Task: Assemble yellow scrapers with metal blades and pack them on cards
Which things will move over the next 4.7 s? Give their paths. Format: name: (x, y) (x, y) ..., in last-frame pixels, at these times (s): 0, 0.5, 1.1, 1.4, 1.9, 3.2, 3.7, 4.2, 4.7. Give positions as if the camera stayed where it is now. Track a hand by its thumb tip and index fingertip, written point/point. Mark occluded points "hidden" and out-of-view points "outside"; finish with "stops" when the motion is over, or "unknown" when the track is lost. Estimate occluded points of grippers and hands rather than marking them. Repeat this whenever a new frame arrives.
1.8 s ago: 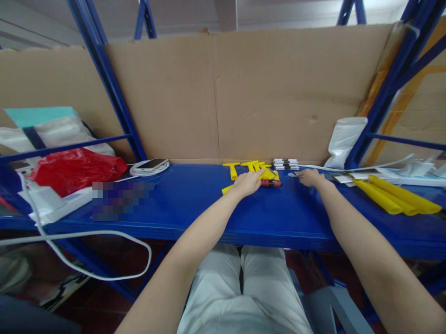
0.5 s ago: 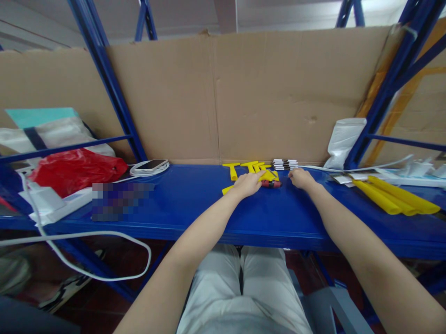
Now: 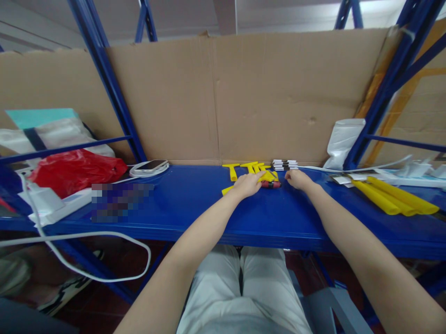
yellow scraper: (247, 184) (247, 184) (248, 171) (249, 176) (250, 179) stops
small metal screw: (286, 177) (285, 177) (279, 166) (270, 164) (266, 168) (266, 169) (266, 168) hidden hidden
left hand: (260, 182)/(264, 171) (260, 182)/(264, 171) (255, 165)/(258, 162) (258, 170)/(257, 170) (260, 174)/(261, 173) (261, 175)/(262, 173) (262, 173)/(261, 171) stops
right hand: (289, 178)/(284, 180) (288, 178)/(284, 179) (278, 166)/(278, 166) (267, 164)/(272, 165) (263, 167)/(268, 168) (262, 168)/(268, 170) (264, 166)/(268, 168) (266, 165)/(271, 162) (268, 165)/(269, 160)

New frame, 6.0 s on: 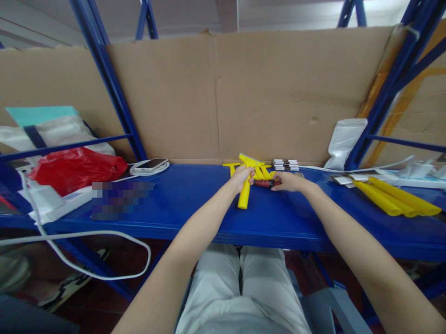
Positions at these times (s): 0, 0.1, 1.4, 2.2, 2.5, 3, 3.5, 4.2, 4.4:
red and black screwdriver: (266, 183) (266, 183) (286, 157) (286, 158) (286, 158) (285, 156) (284, 155) (284, 154) (280, 153)
right hand: (272, 188)/(273, 183) (273, 189)/(274, 183) (305, 142)/(309, 150) (305, 142)/(308, 150) (305, 142)/(307, 150) (300, 145)/(302, 146) (304, 138)/(302, 145) (308, 137)/(302, 147) (304, 138)/(302, 147)

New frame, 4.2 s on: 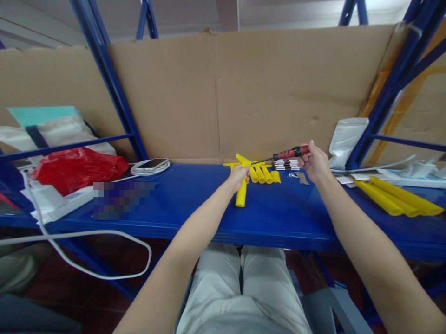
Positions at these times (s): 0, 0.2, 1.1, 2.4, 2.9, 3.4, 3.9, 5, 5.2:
right hand: (309, 136)/(303, 146) (305, 137)/(303, 147) (308, 136)/(308, 148) (310, 135)/(303, 146) (307, 136)/(308, 150) (299, 141)/(305, 149) (301, 142)/(303, 148) (298, 143)/(305, 151) (298, 144)/(300, 147)

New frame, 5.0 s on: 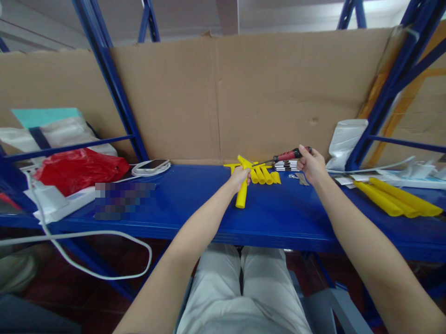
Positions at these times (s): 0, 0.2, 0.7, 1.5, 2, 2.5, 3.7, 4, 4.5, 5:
red and black screwdriver: (285, 156) (284, 154) (285, 155) (276, 168) (265, 184) stops
right hand: (298, 144)/(304, 152) (298, 145)/(300, 148) (297, 143)/(304, 151) (284, 153)/(294, 159) (268, 185)/(275, 184) (279, 179)/(284, 181) (286, 163)/(292, 163) (288, 164)/(297, 163) unknown

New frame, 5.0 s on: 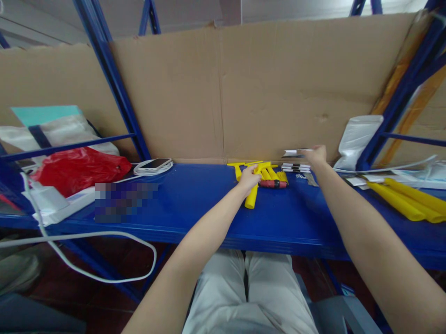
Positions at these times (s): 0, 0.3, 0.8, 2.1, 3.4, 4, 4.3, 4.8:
yellow scraper: (254, 186) (254, 187) (255, 186) (253, 184) (258, 169) stops
bundle of white-wrapped blades: (297, 152) (297, 156) (292, 164) stops
metal scraper blade: hidden hidden hidden (297, 174) (270, 157) (268, 158) stops
left hand: (260, 178)/(257, 164) (261, 178)/(259, 165) (261, 177)/(259, 165) (261, 173)/(257, 164) (257, 174)/(266, 166) (262, 174)/(272, 170) stops
right hand: (298, 151)/(310, 147) (299, 157)/(308, 153) (295, 160)/(302, 155) (299, 176)/(294, 177) (276, 160)/(280, 161) (273, 167)/(274, 169) (272, 167)/(274, 167) (271, 166)/(273, 163)

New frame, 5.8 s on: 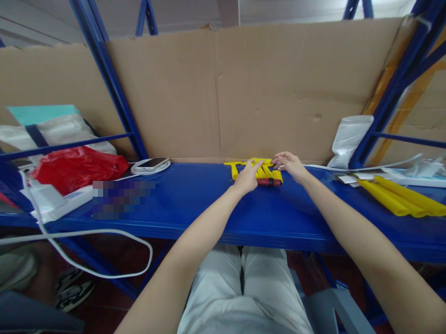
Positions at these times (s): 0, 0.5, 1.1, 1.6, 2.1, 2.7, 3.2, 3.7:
yellow scraper: (254, 171) (248, 179) (250, 179) (251, 179) (256, 183) stops
small metal screw: hidden hidden hidden (289, 173) (268, 163) (266, 164) (267, 165) hidden
left hand: (253, 179)/(264, 162) (251, 178)/(253, 158) (255, 179)/(253, 159) (258, 179)/(256, 158) (264, 182)/(266, 162) stops
right hand: (279, 159)/(275, 157) (295, 174)/(290, 172) (292, 173)/(289, 174) (290, 171)/(289, 173) (269, 161)/(269, 163) (268, 163)/(268, 164) stops

